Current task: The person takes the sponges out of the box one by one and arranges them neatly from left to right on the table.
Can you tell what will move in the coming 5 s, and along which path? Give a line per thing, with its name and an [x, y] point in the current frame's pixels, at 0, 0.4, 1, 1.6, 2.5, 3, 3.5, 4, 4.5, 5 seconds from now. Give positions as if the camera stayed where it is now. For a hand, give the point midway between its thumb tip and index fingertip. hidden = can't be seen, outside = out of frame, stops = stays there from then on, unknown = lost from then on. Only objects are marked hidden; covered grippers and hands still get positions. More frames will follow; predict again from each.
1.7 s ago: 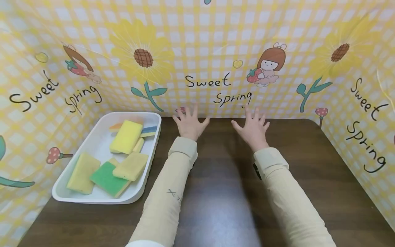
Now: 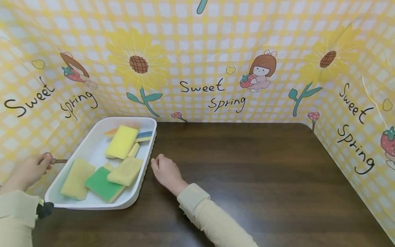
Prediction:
white plastic tray: [105, 163] [105, 163] [107, 164] [115, 164] [138, 162] [150, 162] [154, 161] [158, 161] [168, 160] [178, 158]
bright yellow sponge: [122, 142] [122, 142] [123, 142] [128, 142] [147, 141] [158, 140] [162, 140] [166, 140] [174, 139] [183, 138]
dull yellow sponge: [125, 171] [125, 171] [128, 172] [136, 172] [158, 170] [170, 169] [174, 170] [178, 169] [188, 168] [198, 167]
green-topped sponge: [105, 184] [105, 184] [107, 185] [115, 184] [138, 183] [151, 183] [155, 182] [159, 182] [169, 181] [180, 179]
right hand: [149, 161] [138, 164] [140, 165] [147, 165] [167, 164] [178, 164] [182, 163] [187, 160] [196, 160] [205, 160]

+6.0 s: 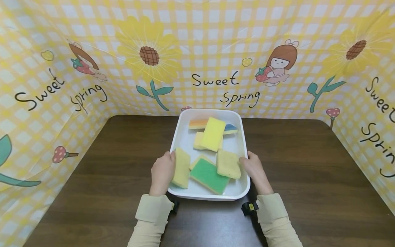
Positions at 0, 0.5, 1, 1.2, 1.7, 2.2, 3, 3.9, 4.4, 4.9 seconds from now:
white plastic tray: [209, 154] [213, 154] [217, 155] stops
dull yellow sponge: [228, 164] [233, 163] [237, 164] stops
green-topped sponge: [210, 176] [214, 175] [218, 176] stops
right hand: [235, 158] [239, 159] [242, 159] [242, 159] [243, 159] [245, 137] [239, 121] [221, 133] [218, 139] [217, 141]

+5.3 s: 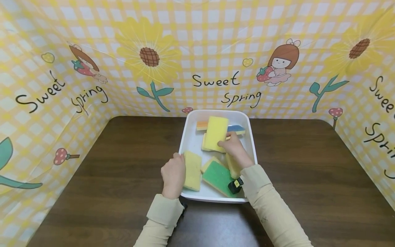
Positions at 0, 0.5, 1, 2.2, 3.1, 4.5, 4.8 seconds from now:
bright yellow sponge: [216, 134] [229, 122] [267, 116] [263, 135] stops
right hand: [215, 140] [230, 128] [267, 120] [263, 140] [268, 136] [229, 149] [226, 158]

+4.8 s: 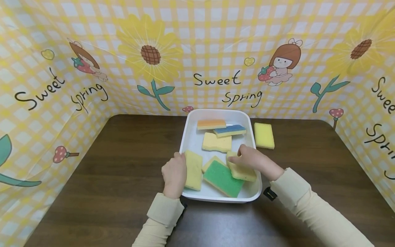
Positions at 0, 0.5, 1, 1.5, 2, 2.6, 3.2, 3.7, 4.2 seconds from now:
dull yellow sponge: [242, 168] [241, 168] [241, 168] [240, 167] [242, 167] [246, 163] [255, 139] [269, 130] [278, 129]
right hand: [227, 157] [224, 160] [224, 164] [226, 163] [232, 161] [244, 157] [257, 138] [272, 129] [282, 129]

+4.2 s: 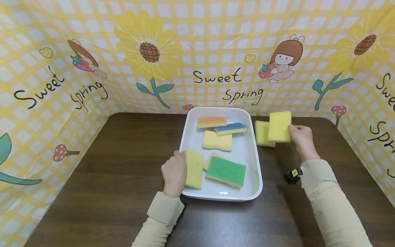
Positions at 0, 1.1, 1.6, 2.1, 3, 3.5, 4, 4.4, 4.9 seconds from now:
dull yellow sponge: [280, 127] [289, 133] [286, 133] stops
right hand: [283, 127] [292, 133] [290, 135] [286, 134] [283, 135] [288, 131] [285, 113] [260, 119] [233, 148]

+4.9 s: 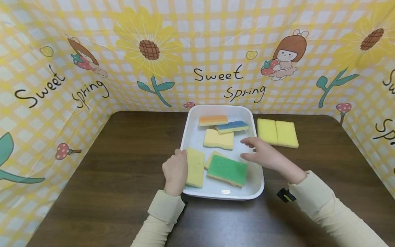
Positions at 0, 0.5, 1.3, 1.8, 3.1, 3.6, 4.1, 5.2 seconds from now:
green-topped sponge: [227, 169] [226, 169] [226, 170] [226, 170] [230, 172] [237, 155] [257, 140] [300, 125]
right hand: [234, 147] [227, 162] [230, 167] [230, 167] [233, 166] [241, 151] [262, 139] [303, 131]

